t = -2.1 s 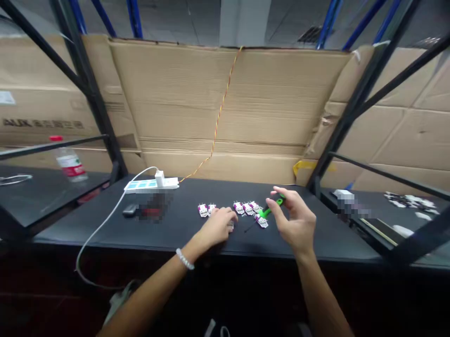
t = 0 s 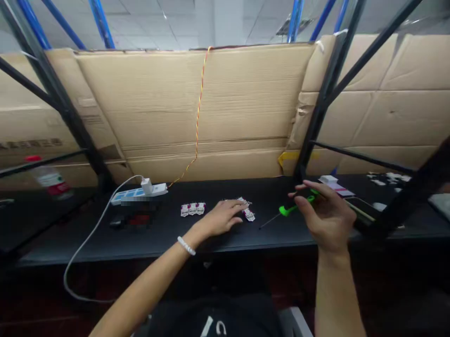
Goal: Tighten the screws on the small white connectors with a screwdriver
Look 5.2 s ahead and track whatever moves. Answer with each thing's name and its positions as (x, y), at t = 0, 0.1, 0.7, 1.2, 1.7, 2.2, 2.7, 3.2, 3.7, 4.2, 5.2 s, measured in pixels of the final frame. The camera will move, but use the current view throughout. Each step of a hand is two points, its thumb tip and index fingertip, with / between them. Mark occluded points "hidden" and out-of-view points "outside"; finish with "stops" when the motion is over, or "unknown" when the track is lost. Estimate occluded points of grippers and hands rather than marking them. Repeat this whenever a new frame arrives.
green and black screwdriver: (290, 209) (294, 209) (294, 207) (303, 206) (301, 207) (264, 212) (253, 217) (239, 220) hidden hidden hidden
small white and purple connector: (250, 215) (251, 218) (220, 222) (218, 220) (219, 222) (219, 225) stops
left hand: (240, 220)/(249, 209) (251, 226)/(257, 215) (224, 228)/(227, 228) (251, 215)/(254, 221) (250, 204)/(255, 208) (218, 211)/(221, 214) (214, 222)/(217, 227) (217, 222)/(219, 224) (215, 220)/(216, 224) (215, 221)/(216, 225) (216, 226)/(220, 230)
right hand: (294, 197)/(301, 184) (299, 197)/(307, 184) (298, 195)/(308, 183) (309, 194)/(321, 181) (306, 194)/(317, 181) (264, 206)/(263, 193) (251, 210)/(248, 197) (229, 223)/(225, 222) (222, 222)/(222, 228) (222, 222)/(221, 228) (231, 216)/(229, 219)

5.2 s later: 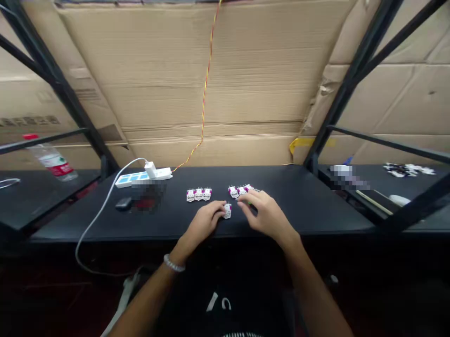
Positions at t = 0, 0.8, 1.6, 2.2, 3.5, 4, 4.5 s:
green and black screwdriver: hidden (275, 204) (241, 189) (236, 189) (223, 191) (225, 188) (224, 191)
right hand: (240, 203)/(238, 205) (279, 198)/(273, 177) (242, 185)/(245, 164) (237, 186)/(239, 163) (216, 189)/(214, 171) (225, 183)/(219, 163) (226, 187)/(221, 164)

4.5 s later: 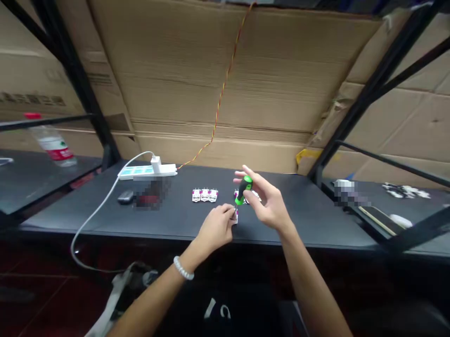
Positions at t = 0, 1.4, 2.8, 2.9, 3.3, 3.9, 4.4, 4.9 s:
right hand: (243, 191)/(240, 168) (235, 190)/(232, 171) (233, 193)/(232, 175) (232, 192)/(233, 176) (237, 192)/(236, 175) stops

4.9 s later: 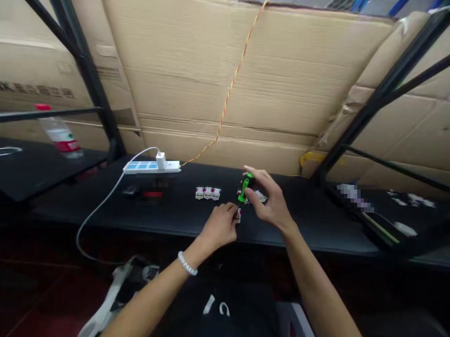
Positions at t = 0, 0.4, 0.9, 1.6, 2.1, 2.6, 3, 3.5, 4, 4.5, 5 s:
green and black screwdriver: (244, 193) (245, 192) (245, 193) (245, 193) (245, 193) (245, 192) (245, 192) (244, 195) (246, 194) (244, 193) (256, 190)
right hand: (244, 189)/(242, 170) (244, 190)/(244, 169) (247, 187)/(243, 170) (250, 186)/(245, 168) (244, 186)/(243, 173) (244, 187)/(242, 172) (242, 187)/(241, 172) (249, 188)/(241, 171) (247, 188)/(242, 173) (243, 188)/(241, 177) (262, 187)/(263, 169)

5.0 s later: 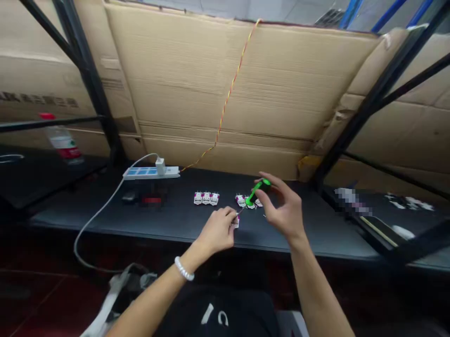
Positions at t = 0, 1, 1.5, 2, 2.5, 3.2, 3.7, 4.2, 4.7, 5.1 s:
green and black screwdriver: (252, 196) (373, 221) (365, 223) (310, 210) (304, 209) (278, 205) (265, 205) stops
small white and purple connector: (236, 222) (231, 213) (231, 217) (232, 220) stops
left hand: (231, 227)/(237, 224) (259, 214)/(263, 219) (248, 211)/(251, 215) (233, 218)/(236, 224) (235, 220)/(236, 225) (237, 224)/(238, 227) stops
right hand: (258, 192)/(259, 175) (396, 216)/(407, 200) (389, 216)/(398, 198) (325, 203)/(329, 186) (318, 201)/(323, 185) (286, 200)/(291, 184) (272, 202)/(278, 183) stops

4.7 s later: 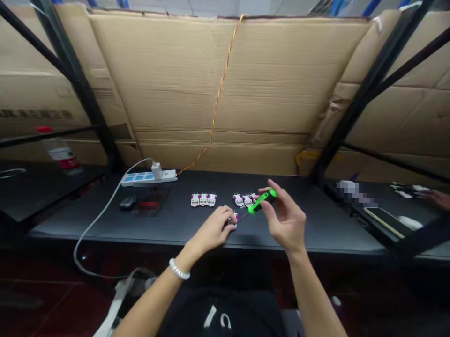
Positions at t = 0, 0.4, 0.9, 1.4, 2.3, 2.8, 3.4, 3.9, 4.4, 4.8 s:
green and black screwdriver: (257, 205) (257, 206) (256, 205) (245, 200) (241, 199) stops
right hand: (263, 203)/(267, 182) (264, 203)/(270, 181) (262, 202)/(267, 180) (241, 196)/(242, 181) (241, 193)/(236, 176) (238, 193)/(236, 176) (241, 193)/(235, 172) (236, 194)/(233, 176) (240, 194)/(237, 175) (240, 194)/(238, 169)

